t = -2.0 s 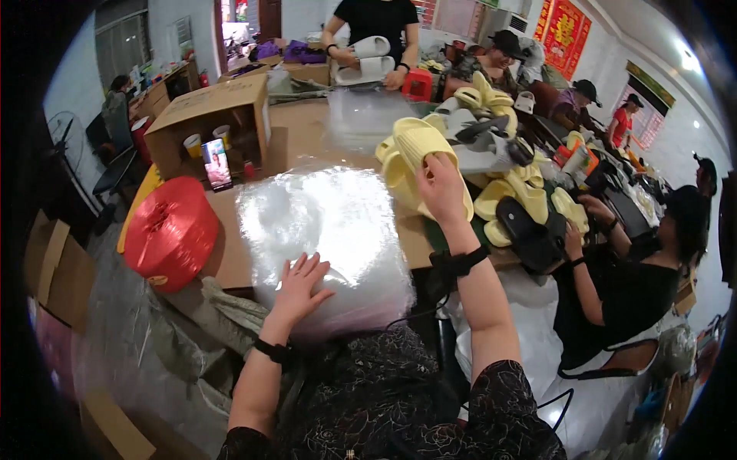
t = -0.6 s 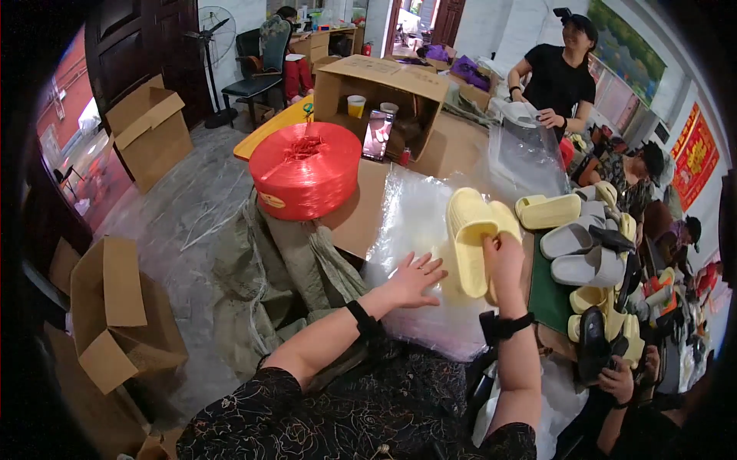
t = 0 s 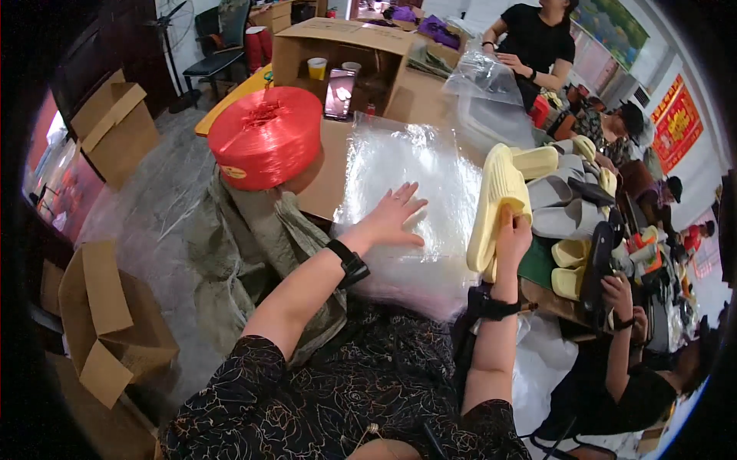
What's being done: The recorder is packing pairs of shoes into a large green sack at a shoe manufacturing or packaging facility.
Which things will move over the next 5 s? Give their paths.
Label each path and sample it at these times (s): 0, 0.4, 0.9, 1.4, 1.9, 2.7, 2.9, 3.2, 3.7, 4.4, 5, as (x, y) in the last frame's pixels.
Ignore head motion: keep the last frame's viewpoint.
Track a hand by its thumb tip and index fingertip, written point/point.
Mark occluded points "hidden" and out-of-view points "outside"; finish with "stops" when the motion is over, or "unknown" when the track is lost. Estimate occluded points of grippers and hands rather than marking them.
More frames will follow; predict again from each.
pair of yellow slippers: (499, 209) (511, 268) (482, 288) (434, 292) (425, 209) (420, 208) (423, 211) (424, 214) (442, 208) (255, 277) (284, 299)
clear plastic bag: (411, 213) (413, 216) (408, 214) (415, 214) (418, 218) (417, 228) (416, 227) (417, 228) (436, 224) (266, 288) (289, 304)
left hand: (419, 245)/(423, 204) (402, 254)/(404, 231) (408, 243)/(410, 229) (422, 238)/(426, 231) (434, 266)/(440, 259) (389, 226)/(364, 222) (391, 234)/(373, 216) (399, 227)/(396, 216) (403, 251)/(411, 225) (260, 312)/(263, 301) (265, 323)/(278, 323)
right hand: (506, 208)/(507, 218) (518, 273)/(517, 279) (489, 293)/(492, 287) (441, 295)/(453, 297) (424, 219)/(429, 213) (467, 252)/(477, 244) (444, 255)/(459, 241) (436, 259)/(454, 240) (453, 244)/(455, 234) (347, 314)/(335, 286) (336, 291)/(325, 283)

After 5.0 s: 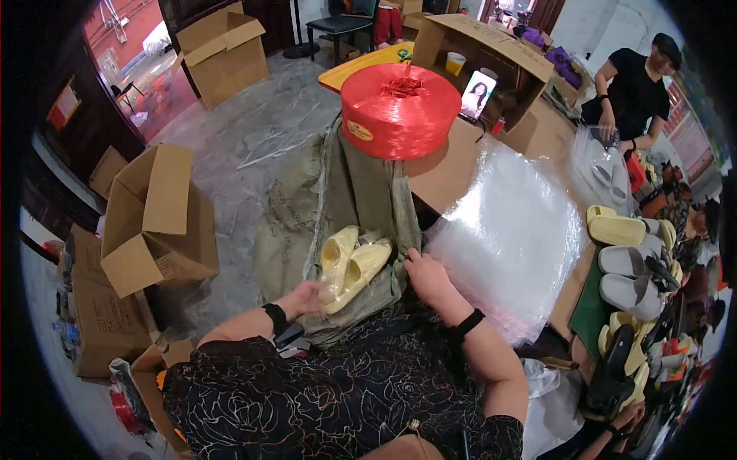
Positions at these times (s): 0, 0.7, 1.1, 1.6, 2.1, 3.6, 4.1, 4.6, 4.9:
pair of yellow slippers: (351, 267) (363, 248) (276, 248) (309, 234) hidden hidden hidden hidden hidden
clear plastic bag: (351, 274) (358, 262) (276, 251) (311, 238) hidden hidden hidden hidden hidden
large green woven sack: (334, 230) (333, 226) (334, 226) (337, 221) (347, 216) stops
pair of black slippers: (613, 370) (613, 370) (613, 370) (613, 370) (613, 370) (586, 250) (540, 230) (530, 241) (524, 232)
left hand: (324, 283)/(335, 287) (354, 264)/(351, 253) (261, 239)/(263, 246) (304, 230)/(289, 239) (433, 223)/(444, 202) (482, 273)/(497, 248) stops
right hand: (410, 279)/(403, 267) (388, 298)/(376, 291) (415, 291)/(409, 279) (410, 292)/(400, 278) (519, 278)/(524, 265) (636, 290)/(650, 252) (586, 224)/(588, 199) (573, 244)/(572, 226) (559, 235)/(567, 220)

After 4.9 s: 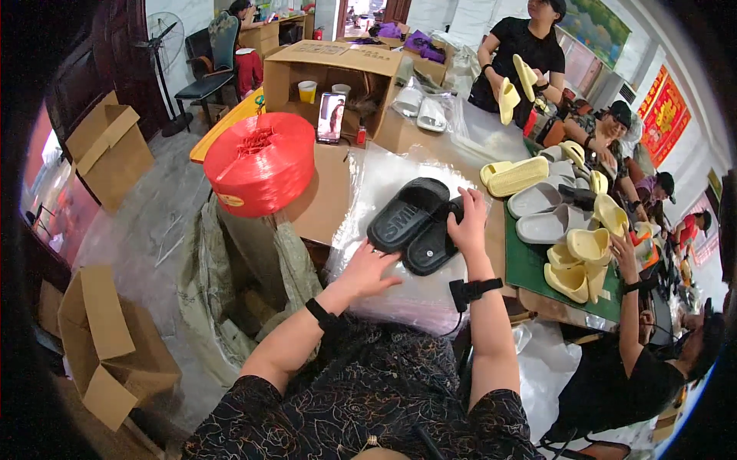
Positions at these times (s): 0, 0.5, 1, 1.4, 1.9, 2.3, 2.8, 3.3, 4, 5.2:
pair of black slippers: (421, 224) (429, 222) (488, 243) (513, 302) (472, 310) (435, 314) (444, 294) (421, 234) (418, 214) (414, 218)
clear plastic bag: (405, 232) (405, 232) (405, 232) (411, 237) (408, 233) (412, 228) (415, 231) (420, 230) (423, 232) (416, 234)
left hand: (400, 281)/(399, 254) (399, 286)/(399, 254) (412, 263)/(415, 225) (410, 268)/(415, 249) (413, 248)/(418, 243) (411, 236)/(418, 230) (431, 269)/(444, 252) (408, 256)/(430, 238) (415, 284)/(442, 269) (352, 255)/(354, 254)
right hand: (458, 212)/(459, 195) (430, 208)/(446, 217) (502, 244)/(504, 247) (529, 297)/(530, 296) (484, 326)/(493, 317) (448, 330)/(461, 323) (442, 293)/(454, 291) (420, 243)/(431, 239) (417, 205)/(428, 208) (480, 274)/(476, 272)

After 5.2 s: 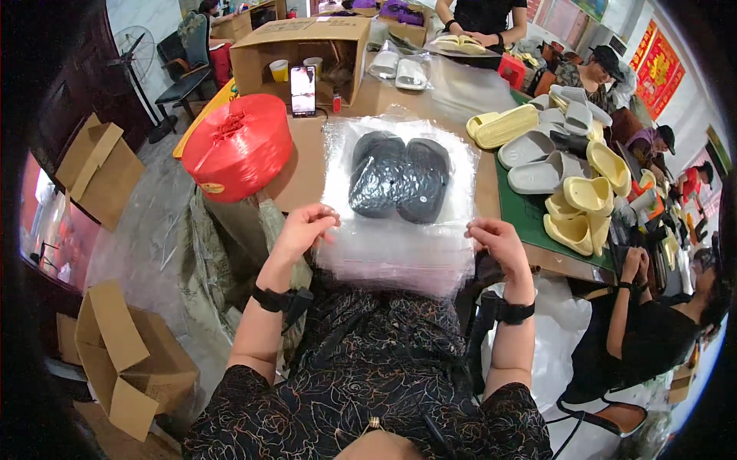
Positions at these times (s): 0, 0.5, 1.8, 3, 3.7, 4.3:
pair of black slippers: (398, 178) (403, 195) (221, 277) hidden hidden hidden
clear plastic bag: (398, 193) (400, 189) (222, 279) hidden hidden hidden
pair of yellow slippers: (598, 184) (598, 184) (598, 184) (598, 184) (604, 184) (562, 106)
left hand: (335, 223)/(338, 222) (354, 235)/(350, 236) (224, 324)/(218, 317) (284, 228)/(281, 214) (384, 230)/(378, 205) (387, 231)/(380, 205)
right hand: (473, 229)/(468, 228) (457, 222)/(459, 215) (478, 340)/(511, 306) (515, 375)/(528, 367) (583, 190)/(581, 196) (590, 178)/(588, 165)

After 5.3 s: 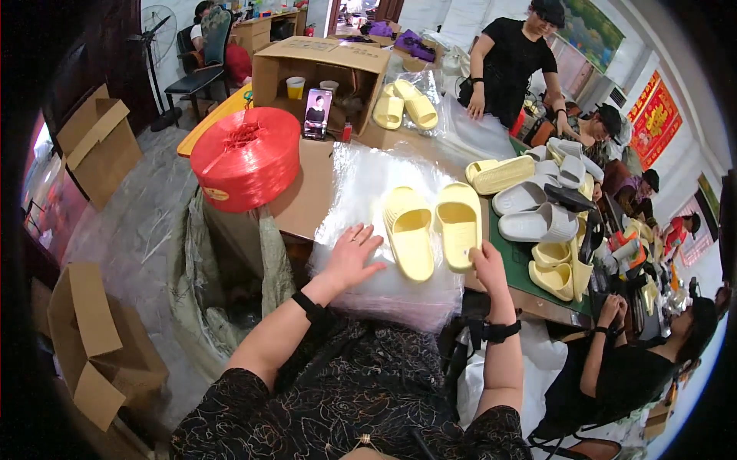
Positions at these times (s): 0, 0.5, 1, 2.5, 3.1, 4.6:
pair of yellow slippers: (434, 230) (422, 231) (445, 230) (423, 291) (400, 210) (402, 231)
left hand: (385, 265)/(379, 238) (386, 264)/(380, 236) (383, 280)/(381, 235) (405, 259)/(411, 242) (394, 270)/(415, 256) (334, 244)/(334, 247)
right hand: (475, 247)/(471, 246) (421, 241)/(440, 226) (446, 224)/(455, 232) (422, 293)/(434, 295) (395, 206)/(398, 212) (456, 267)/(454, 276)

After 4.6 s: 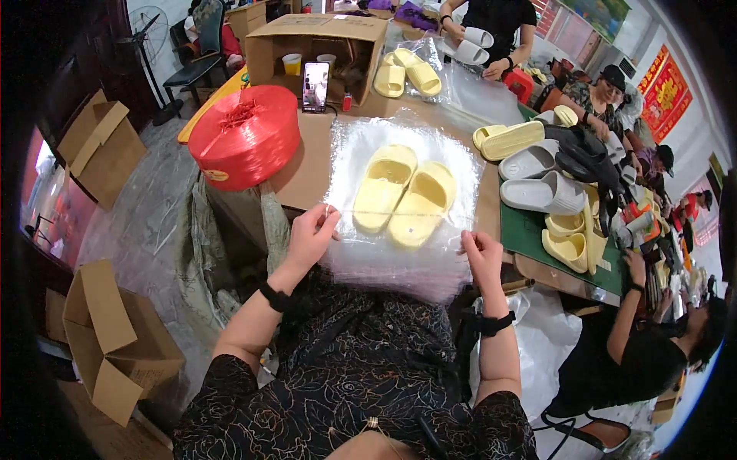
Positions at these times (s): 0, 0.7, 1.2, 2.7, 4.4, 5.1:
pair of yellow slippers: (403, 197) (406, 193) (407, 193) (369, 210) hidden hidden
clear plastic bag: (402, 201) (404, 193) (404, 190) (376, 209) hidden hidden
left hand: (337, 215)/(337, 218) (351, 209)/(340, 201) (370, 211)/(356, 207) (332, 277)/(329, 244) (381, 220)/(384, 192) (386, 227)/(386, 200)
right hand: (465, 235)/(462, 244) (421, 237)/(428, 220) (420, 242)/(430, 224) (400, 266)/(415, 232) (413, 258)/(428, 232) (522, 195)/(519, 201)

